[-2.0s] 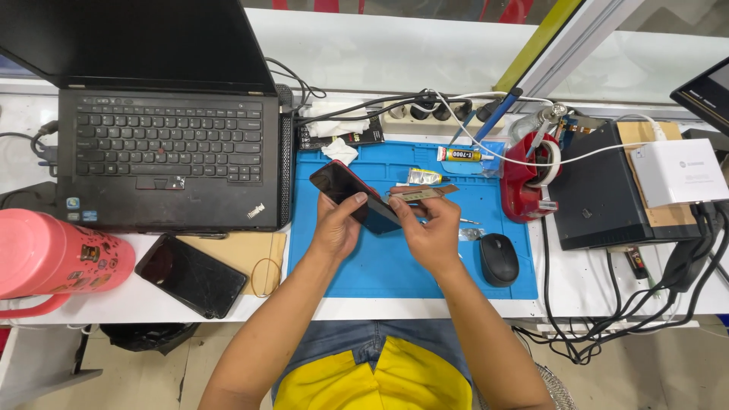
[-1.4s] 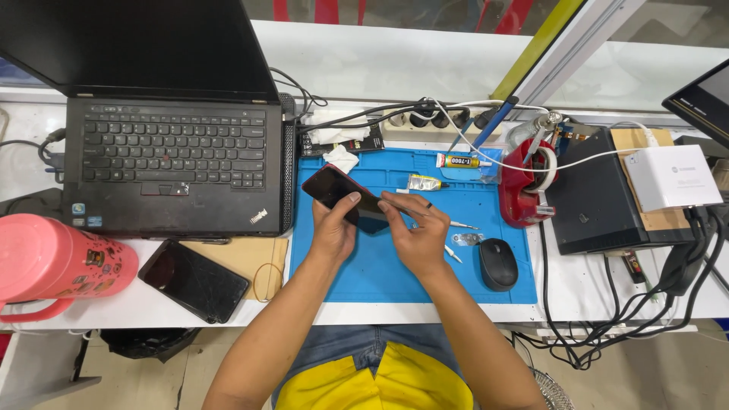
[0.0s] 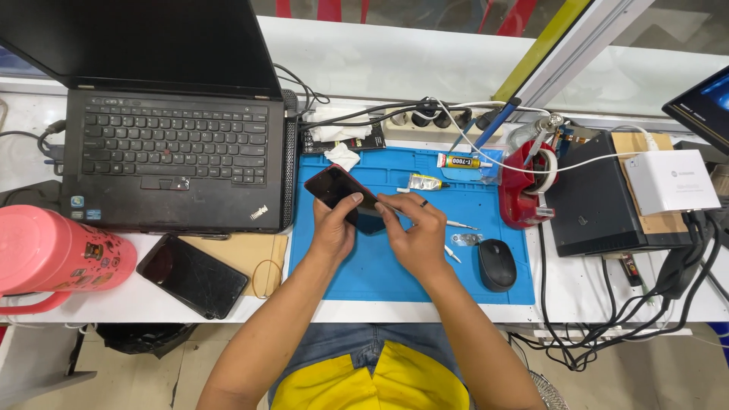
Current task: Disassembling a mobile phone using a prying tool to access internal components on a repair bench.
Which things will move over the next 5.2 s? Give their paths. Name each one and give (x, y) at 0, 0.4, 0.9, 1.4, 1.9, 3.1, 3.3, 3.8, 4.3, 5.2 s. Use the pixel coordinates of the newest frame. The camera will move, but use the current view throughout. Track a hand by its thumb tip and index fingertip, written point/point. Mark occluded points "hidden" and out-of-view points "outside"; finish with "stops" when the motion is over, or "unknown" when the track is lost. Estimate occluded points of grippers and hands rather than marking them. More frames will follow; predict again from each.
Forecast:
smartphone body: (347, 199) (353, 200) (357, 205) (357, 204) (352, 205) (361, 203) stops
flat metal prying tool: (395, 208) (402, 219) (417, 197) (416, 209) (388, 230) (420, 186) (420, 194) (392, 189) (421, 190) (420, 187)
left hand: (365, 196)/(346, 181) (362, 192)/(349, 180) (369, 193)/(357, 187) (372, 195)/(362, 185) (376, 196)/(363, 191) (374, 187)/(367, 188) (368, 184)/(369, 180) (367, 188)/(370, 188) (360, 180)/(360, 184) (393, 216)/(350, 158)
right hand: (384, 203)/(378, 198) (390, 207)/(385, 203) (392, 188)/(386, 185) (385, 199)/(385, 195) (376, 205)/(376, 204) (392, 179)/(389, 177) (392, 181)/(391, 177) (385, 186)/(385, 182) (391, 177)/(384, 178) (393, 183)/(387, 182)

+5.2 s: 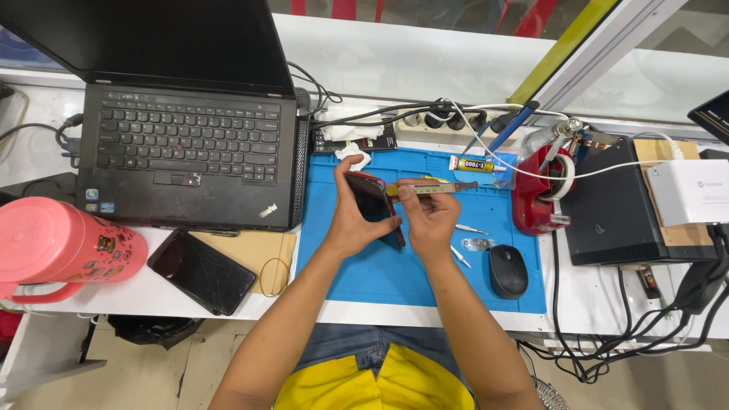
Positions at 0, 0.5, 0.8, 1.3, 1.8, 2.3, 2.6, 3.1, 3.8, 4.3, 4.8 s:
smartphone body: (372, 205) (358, 192) (357, 190) (369, 187) (377, 191) (365, 179) (347, 175) (347, 175) (352, 183) (346, 177) (344, 174)
red phone back cover: hidden (367, 191) (362, 191) (374, 186) (394, 175) (408, 168) (420, 168) (382, 187) (358, 241) stops
flat metal prying tool: (432, 189) (408, 176) (398, 192) hidden hidden hidden (392, 188) (394, 191) (398, 198) (408, 188) (417, 197)
left hand: (403, 218)/(362, 158) (370, 189)/(336, 160) (364, 187)/(337, 158) (375, 185)/(351, 153) (373, 184)/(373, 161) (346, 165)/(368, 154) (343, 170)/(344, 146) (331, 175)/(343, 150) (330, 180)/(363, 156) (326, 175)/(355, 149) (319, 170)/(347, 145)
right hand: (405, 185)/(399, 183) (415, 201)/(414, 179) (413, 194)/(413, 184) (385, 209)/(381, 186) (427, 191)/(404, 175) (431, 180)/(418, 173) (435, 184)/(427, 178) (393, 210)/(397, 191) (409, 208)/(415, 204) (411, 204)/(404, 200) (370, 216)/(373, 207)

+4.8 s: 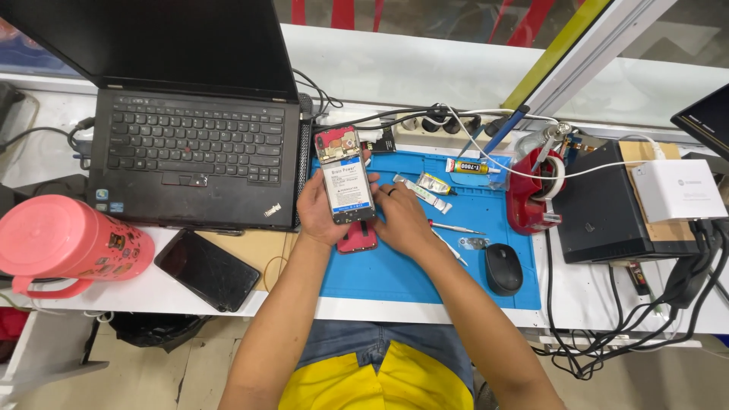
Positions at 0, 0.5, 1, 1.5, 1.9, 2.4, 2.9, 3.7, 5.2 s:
smartphone body: (345, 174) (347, 175) (357, 180) (380, 197) (381, 198) (384, 200) (389, 205) (390, 206) (385, 200)
red phone back cover: (358, 236) (351, 237) (331, 195) stops
left hand: (321, 170)/(348, 146) (323, 171)/(349, 145) (359, 184)/(366, 157) (383, 198)/(381, 174) (385, 196)/(386, 177) (384, 199)/(388, 177) (389, 205)/(395, 181) (389, 192)/(400, 187) (380, 182)/(392, 182)
right hand: (369, 216)/(372, 207) (351, 248)/(361, 223) (394, 214)/(394, 171) (402, 188)/(404, 175) (402, 189)/(404, 180) (406, 189)/(407, 177) (401, 191)/(397, 186) (399, 192)/(398, 190) (410, 188)/(405, 188)

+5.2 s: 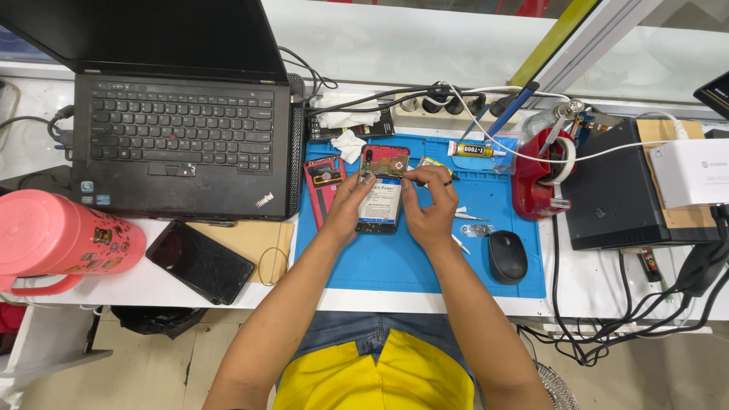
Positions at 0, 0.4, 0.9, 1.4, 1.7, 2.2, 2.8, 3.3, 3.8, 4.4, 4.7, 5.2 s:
smartphone body: (382, 189) (382, 188) (366, 181) (320, 158) (321, 159) (332, 161) (374, 181) (373, 181) (375, 187) (382, 195) (382, 193) (382, 200)
left hand: (376, 170)/(389, 169) (378, 173)/(395, 169) (359, 162)/(373, 153) (301, 149)/(320, 139) (301, 148)/(318, 139) (312, 151)/(330, 137) (376, 182)/(378, 159) (375, 179)/(377, 160) (378, 187)/(379, 167) (383, 196)/(383, 160) (386, 195)/(393, 163) (371, 174)/(394, 165)
right hand: (408, 176)/(403, 176) (433, 171)/(423, 172) (433, 166)/(429, 163) (366, 195)/(360, 190) (356, 207)/(355, 206) (346, 215)/(348, 214) (395, 181)/(388, 164) (393, 183)/(383, 166) (405, 181)/(408, 162) (397, 182)/(404, 177) (420, 173)/(418, 161) (425, 170)/(420, 158)

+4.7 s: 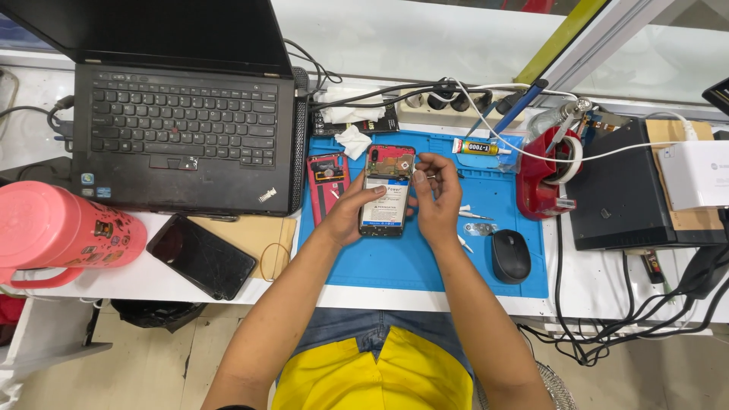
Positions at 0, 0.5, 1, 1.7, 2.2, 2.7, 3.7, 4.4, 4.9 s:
smartphone body: (386, 190) (386, 197) (373, 183) (386, 197) stops
metal tweezers: (432, 228) (432, 228) (432, 228) (436, 215) (436, 164) (435, 171) (454, 172) (447, 168) (449, 166)
left hand: (391, 192)/(397, 159) (375, 170)/(399, 162) (365, 162)/(389, 152) (380, 179)/(387, 158) (399, 186)/(394, 162) stops
right hand: (424, 170)/(422, 158) (430, 167)/(425, 155) (455, 159)/(447, 150) (440, 224)/(437, 210) (435, 168)/(428, 165) (431, 173)/(425, 170) (441, 166)/(434, 174) (441, 169)/(436, 173) (445, 166)/(437, 157)

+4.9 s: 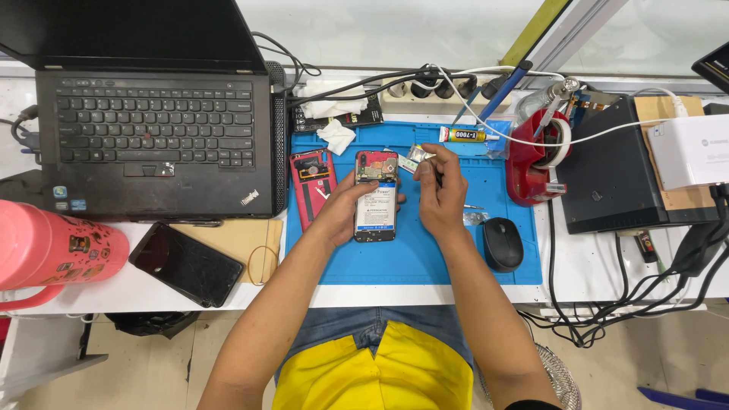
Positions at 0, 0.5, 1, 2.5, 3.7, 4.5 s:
metal tweezers: (428, 166) (414, 213) hidden hidden hidden hidden
red-capped precision screwdriver: (470, 207) (470, 207) (470, 207) (470, 207) (470, 207) (437, 192)
crumpled yellow and silver glue tube: (418, 154) (418, 154) (418, 154) (418, 154) (425, 138) (421, 136)
right hand: (431, 160)/(422, 151) (419, 161)/(416, 158) (419, 231)/(410, 218) (470, 169)/(471, 165) (443, 151)/(441, 138) (448, 195)/(442, 187)

